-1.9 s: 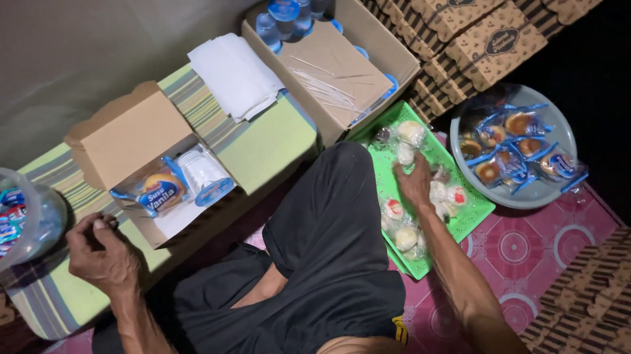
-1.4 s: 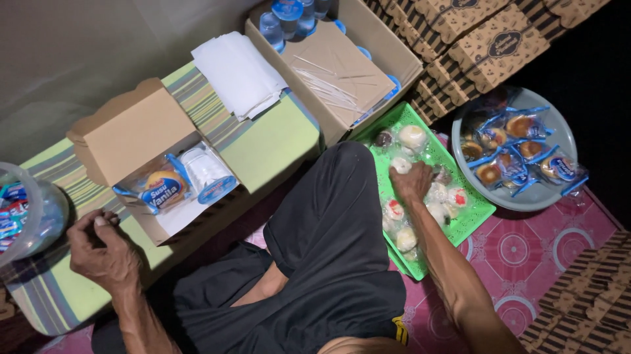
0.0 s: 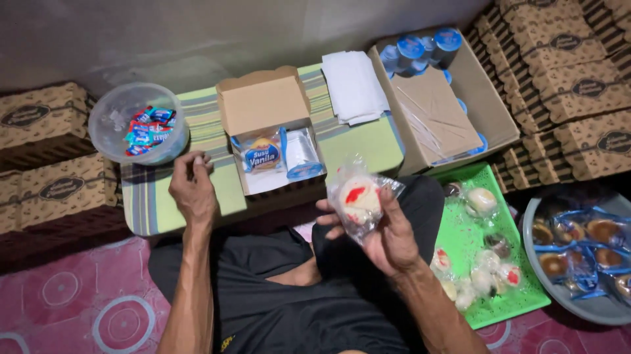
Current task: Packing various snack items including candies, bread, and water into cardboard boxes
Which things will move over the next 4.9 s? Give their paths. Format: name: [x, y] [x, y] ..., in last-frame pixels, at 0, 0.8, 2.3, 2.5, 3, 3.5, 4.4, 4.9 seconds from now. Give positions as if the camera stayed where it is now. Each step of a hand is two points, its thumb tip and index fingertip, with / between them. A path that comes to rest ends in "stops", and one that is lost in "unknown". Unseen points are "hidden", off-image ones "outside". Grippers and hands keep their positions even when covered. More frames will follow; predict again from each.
wrapped white cake with red topping: [359, 200] [328, 248] [298, 215] [293, 217] [250, 182] [268, 174] hidden hidden
left hand: [197, 161]/[202, 154] [328, 285]/[319, 214] [295, 239]/[270, 209] [300, 242]/[275, 206] [262, 194]/[245, 162] [263, 186]/[272, 155] [283, 189]/[278, 181] [290, 202]/[286, 178]
right hand: [392, 186]/[338, 189] [329, 219]/[325, 246] [299, 229]/[310, 204] [294, 237]/[304, 207] [295, 216]/[298, 186] [298, 203]/[297, 175] [300, 201]/[297, 174] [309, 194]/[315, 160]

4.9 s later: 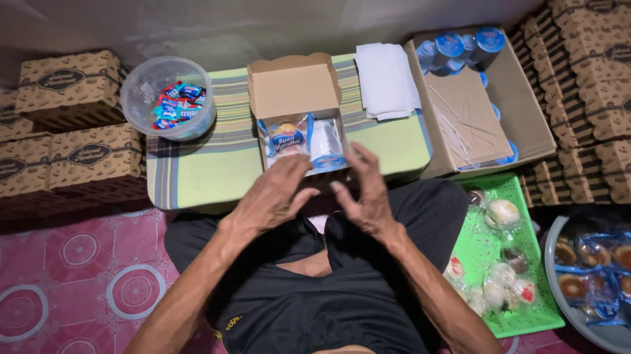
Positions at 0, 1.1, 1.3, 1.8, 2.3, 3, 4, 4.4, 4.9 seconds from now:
small blue-green wrapped candy: hidden hidden hidden [189, 80] [261, 141] [297, 163] stops
left hand: [313, 190]/[311, 166] [182, 118]/[176, 114] [176, 105]/[174, 103] [179, 95]/[178, 90] [263, 141]/[266, 138] [281, 166]/[282, 163] [241, 124]/[239, 121] [245, 117]/[245, 118] [248, 129]/[243, 109]
right hand: [332, 184]/[343, 150] [356, 139]/[354, 144] [358, 139]/[356, 143] [358, 142]/[358, 140] [358, 137]/[357, 144] [356, 138]/[355, 142] [354, 111]/[349, 114] [343, 95]/[343, 98] [345, 114]/[345, 88]

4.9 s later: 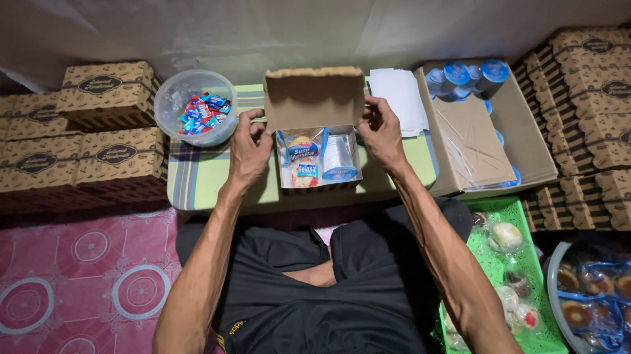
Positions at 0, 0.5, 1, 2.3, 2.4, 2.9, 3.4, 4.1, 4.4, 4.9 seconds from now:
patterned brown cardboard snack box: [315, 136] [321, 157] [320, 157] [319, 155] [318, 155] [317, 154] [318, 154] [313, 156] [312, 157] [269, 178]
left hand: [268, 132]/[265, 114] [275, 157]/[285, 129] [280, 184]/[283, 156] [282, 186]/[289, 166] [282, 185]/[288, 166] [281, 191]/[284, 169] [292, 179]/[278, 157] [294, 196]/[274, 172] [284, 214]/[276, 198] [282, 208]/[278, 206]
right hand: [359, 124]/[360, 100] [343, 152]/[350, 126] [366, 172]/[353, 144] [354, 181]/[349, 159] [350, 177]/[345, 160] [345, 180]/[343, 162] [340, 168]/[346, 146] [333, 175]/[342, 150] [333, 174]/[341, 150] [288, 200]/[298, 172]

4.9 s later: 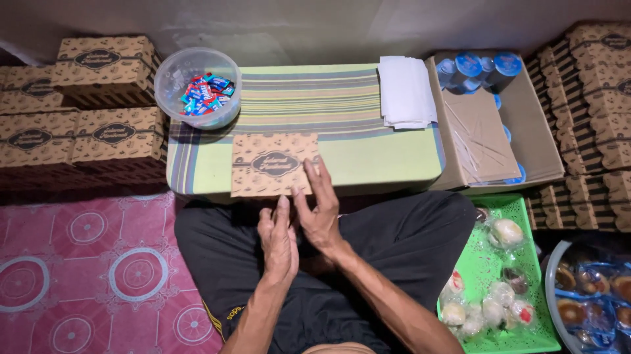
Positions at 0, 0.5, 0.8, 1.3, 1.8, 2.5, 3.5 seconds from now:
patterned brown cardboard snack box: [275, 165] [238, 180] [181, 194] outside outside outside outside
left hand: [286, 196]/[281, 194] [258, 199]/[237, 208] [197, 229]/[192, 227] outside outside/[2, 98] outside/[8, 96] [230, 136]/[234, 130]
right hand: [293, 189]/[304, 160] [280, 211]/[285, 177] [294, 168]/[291, 158] [282, 167]/[279, 154] [280, 170]/[277, 155] [283, 168]/[278, 152] [285, 164]/[285, 153]

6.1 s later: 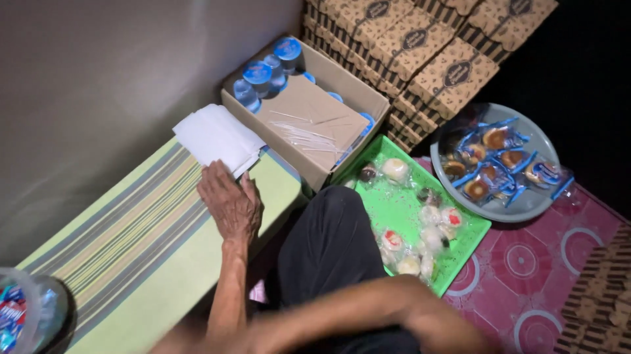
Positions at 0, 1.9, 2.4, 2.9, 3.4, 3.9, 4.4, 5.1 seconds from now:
patterned brown cardboard snack box: [511, 18] [520, 13] [562, 31] [588, 49] [384, 114] [228, 220] [183, 263] [197, 255]
right hand: outside/[157, 328] [541, 37]/[529, 52] [626, 22]/[570, 30] [613, 71]/[599, 46] [412, 151]/[399, 128] [255, 228]/[242, 187] outside/[193, 323] [252, 249]/[247, 211]

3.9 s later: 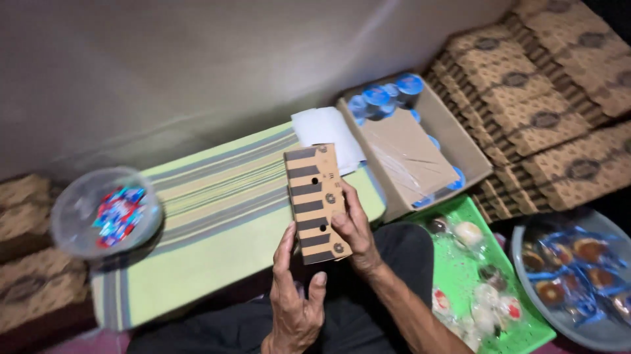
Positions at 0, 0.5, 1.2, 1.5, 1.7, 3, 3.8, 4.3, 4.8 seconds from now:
patterned brown cardboard snack box: [318, 204] [258, 223] [264, 222] [268, 221] [262, 222] [255, 199] stops
white paper napkin: [325, 133] [325, 133] [325, 133] [325, 133] [325, 133] [325, 133] [325, 133] [322, 140] [367, 124]
left hand: [323, 272]/[291, 236] [204, 237]/[215, 234] [257, 268]/[225, 218] [247, 259]/[223, 205] [200, 221]/[202, 176] [195, 196]/[196, 186] [191, 198]/[195, 187] [190, 198]/[194, 188] [185, 200]/[189, 190]
right hand: [337, 222]/[332, 181] [247, 341]/[250, 279] [307, 238]/[319, 203] [313, 237]/[320, 205] [308, 239]/[311, 214] [331, 168]/[334, 162] [310, 167]/[324, 157] [322, 156]/[325, 157] [413, 118]/[411, 126]

